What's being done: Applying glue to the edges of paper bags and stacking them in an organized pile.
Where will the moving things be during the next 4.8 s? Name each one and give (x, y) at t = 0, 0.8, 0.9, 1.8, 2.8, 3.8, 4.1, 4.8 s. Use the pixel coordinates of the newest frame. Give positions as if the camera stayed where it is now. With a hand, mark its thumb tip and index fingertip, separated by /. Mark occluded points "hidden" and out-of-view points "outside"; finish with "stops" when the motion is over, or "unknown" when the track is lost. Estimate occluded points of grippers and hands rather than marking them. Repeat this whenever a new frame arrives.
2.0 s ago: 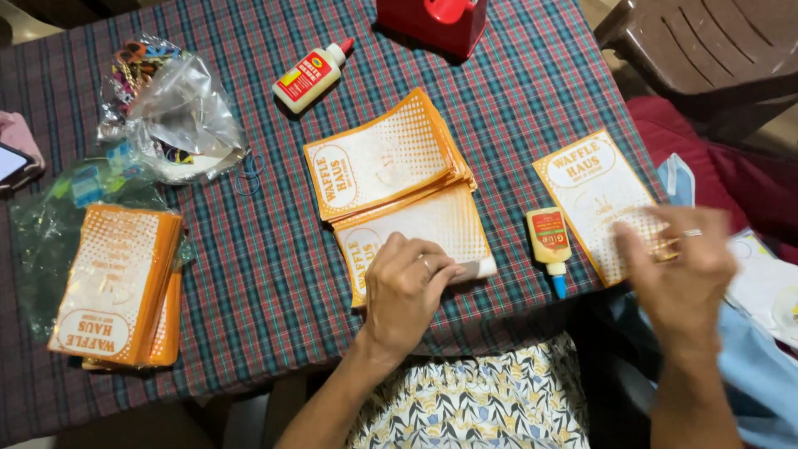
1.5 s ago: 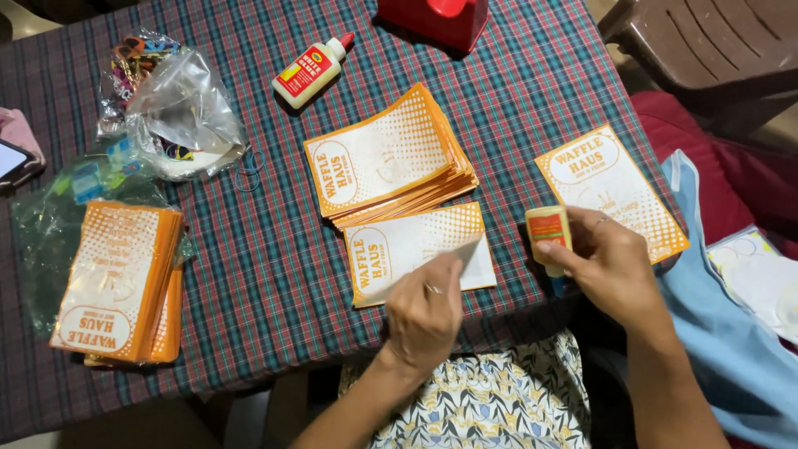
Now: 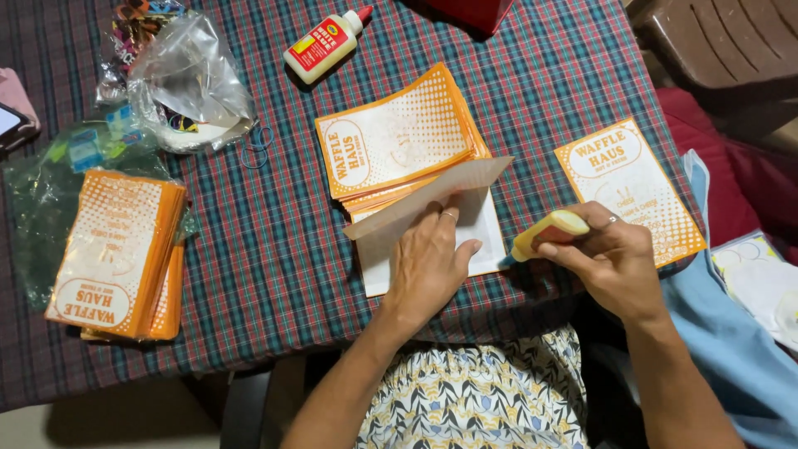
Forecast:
small yellow glue bottle with blue tip: (545, 237) (453, 279) (430, 285) (549, 252) (561, 260) stops
left hand: (478, 243)/(454, 212) (456, 217)/(461, 236) (455, 211)/(460, 235) (468, 318)/(466, 310) (431, 287)/(428, 265) (455, 290)/(396, 230) (455, 325)/(405, 242) (408, 283)/(414, 269)
right hand: (543, 247)/(555, 256) (449, 288)/(453, 267) (428, 292)/(432, 271) (558, 246)/(568, 211) (516, 272)/(490, 262) (472, 265)/(468, 197) (480, 309)/(473, 222) (501, 258)/(491, 239)

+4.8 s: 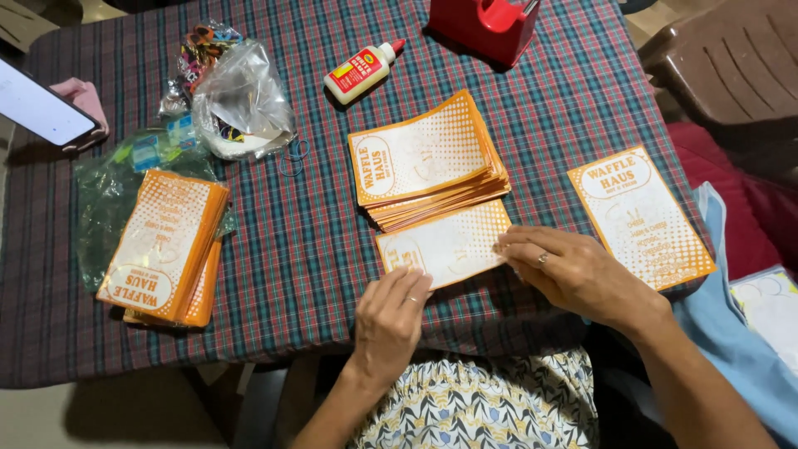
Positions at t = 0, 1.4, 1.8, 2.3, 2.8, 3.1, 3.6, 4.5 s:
small yellow glue bottle with blue tip: (566, 261) (566, 261) (566, 261) (566, 261) (566, 261) (566, 261) (550, 264) (561, 256)
orange and white Waffle Haus paper bag: (446, 247) (474, 289) (484, 280) (649, 207) (626, 220) (635, 217) stops
orange and white Waffle Haus paper bag: (418, 152) (418, 152) (418, 152) (418, 152) (414, 157) (417, 149) (414, 152) (429, 232)
left hand: (423, 288)/(429, 275) (405, 260)/(411, 270) (437, 249)/(430, 221) (434, 193)/(425, 170) (437, 192)/(433, 170) (426, 182)/(430, 175) (428, 178)/(431, 187) (480, 248)/(461, 247)
right hand: (512, 267)/(503, 248) (551, 247)/(543, 247) (545, 256)/(544, 249) (715, 234)/(728, 237) (643, 245)/(646, 234) (610, 243)/(612, 232) (575, 248)/(581, 232) (542, 268)/(560, 236)

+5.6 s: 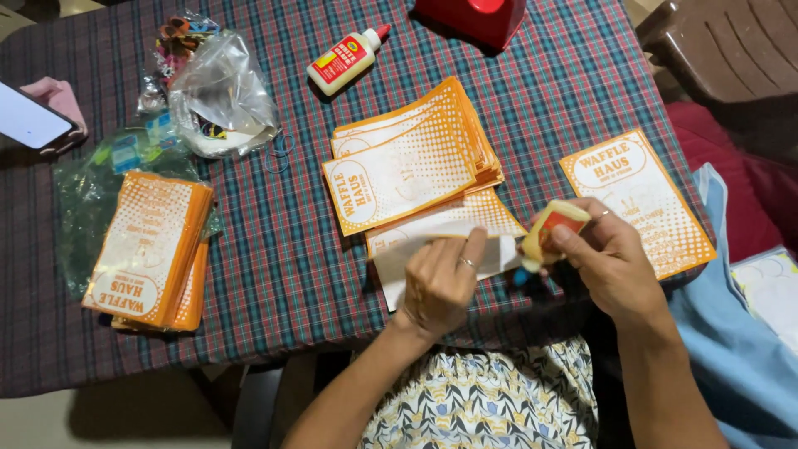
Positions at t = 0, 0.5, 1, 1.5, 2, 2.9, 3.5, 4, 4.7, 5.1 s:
small yellow glue bottle with blue tip: (551, 237) (572, 219) (544, 216) (537, 198) (531, 189) (549, 266) (420, 302) (561, 240) (558, 231) (558, 231)
left hand: (491, 241)/(481, 227) (463, 248)/(468, 239) (473, 247)/(499, 238) (478, 248)/(469, 217) (481, 256)/(466, 223) (463, 251)/(467, 222) (447, 242)/(457, 247) (489, 317)/(484, 314) (431, 294)/(426, 283) (433, 297)/(427, 283)
right hand: (555, 229)/(544, 213) (577, 224)/(595, 203) (545, 221)/(562, 196) (536, 206)/(554, 183) (537, 197)/(535, 193) (554, 274)/(558, 269) (423, 309)/(422, 290) (561, 227)/(577, 193) (516, 273)/(498, 276) (506, 267)/(501, 259)

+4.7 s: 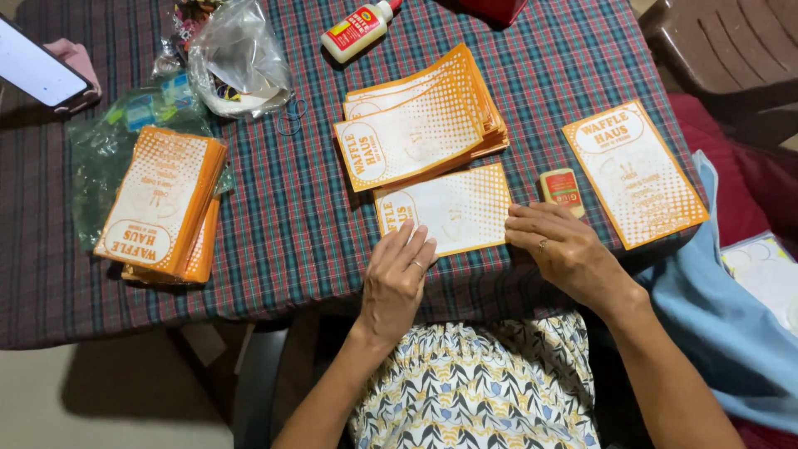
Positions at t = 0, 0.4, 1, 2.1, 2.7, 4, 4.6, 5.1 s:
small yellow glue bottle with blue tip: (562, 197) (562, 197) (562, 197) (562, 197) (562, 197) (548, 211) (523, 251) (546, 195)
orange and white Waffle Haus paper bag: (443, 213) (443, 216) (443, 223) (446, 229) (540, 205) (631, 175) stops
orange and white Waffle Haus paper bag: (409, 132) (409, 132) (409, 132) (409, 132) (405, 136) (440, 204) (433, 215) (433, 207)
left hand: (437, 256)/(433, 245) (439, 259)/(434, 247) (501, 226)/(479, 180) (419, 225)/(389, 195) (424, 195)/(411, 165) (430, 215)/(441, 217) (462, 247)/(460, 253) (480, 228)/(463, 196)
right hand: (521, 231)/(504, 235) (510, 232)/(506, 224) (509, 247)/(489, 177) (496, 289)/(489, 204) (629, 226)/(630, 212) (544, 225)/(567, 187) (516, 259)/(497, 243) (541, 210)/(560, 182)

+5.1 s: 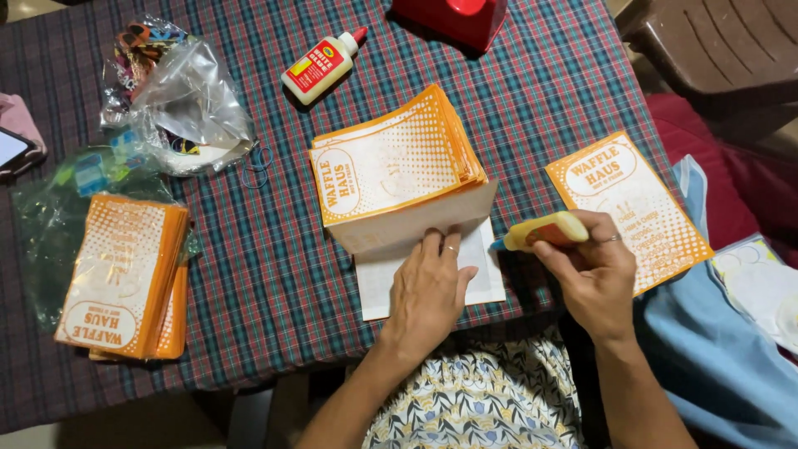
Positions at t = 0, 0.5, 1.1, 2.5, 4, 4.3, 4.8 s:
small yellow glue bottle with blue tip: (542, 233) (531, 208) (558, 262) (507, 273) (543, 254) stops
orange and white Waffle Haus paper bag: (423, 249) (425, 240) (423, 239) (434, 259) (426, 263) stops
left hand: (474, 269)/(454, 234) (474, 275)/(455, 224) (475, 277)/(456, 222) (443, 288)/(450, 277) (411, 314)/(413, 307) (414, 332)/(410, 312) (377, 322)/(379, 311)
right hand: (538, 247)/(557, 217) (529, 217)/(547, 198) (558, 275)/(561, 272) (520, 278)/(529, 258) (504, 303)/(487, 295) (518, 286)/(480, 249) (503, 301)/(472, 222)

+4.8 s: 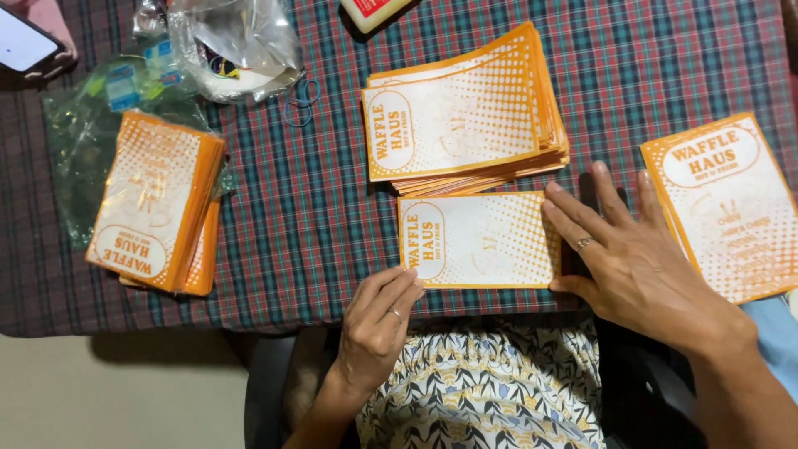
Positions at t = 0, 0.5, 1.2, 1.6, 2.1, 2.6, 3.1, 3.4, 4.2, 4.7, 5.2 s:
small yellow glue bottle with blue tip: (627, 248) (627, 248) (627, 248) (627, 248) (627, 248) (624, 253) (664, 250) (668, 243) (613, 199) (612, 231) (621, 267)
orange and white Waffle Haus paper bag: (479, 241) (474, 243) (481, 243) (482, 293) (724, 196) (742, 199) stops
orange and white Waffle Haus paper bag: (453, 121) (453, 121) (453, 121) (453, 114) (464, 155) (490, 233) (476, 238) (476, 241) (473, 233) (475, 226) (475, 223)
left hand: (415, 291)/(420, 281) (537, 232)/(532, 193) (390, 237)/(371, 207) (451, 182)/(449, 151) (463, 189)/(460, 194) (490, 275)/(478, 268) (458, 256)/(467, 246) (490, 287)/(493, 308) (519, 253)/(496, 236) (522, 250)/(501, 221) (506, 250)/(496, 231)
right hand: (556, 289)/(543, 198) (560, 289)/(542, 201) (532, 316)/(536, 215) (568, 331)/(539, 302) (786, 239)/outside (612, 262)/(643, 215) (654, 248)/(669, 228) (659, 248)/(688, 212) (601, 209)/(627, 192) (603, 241)/(612, 247) (612, 278)/(624, 283)

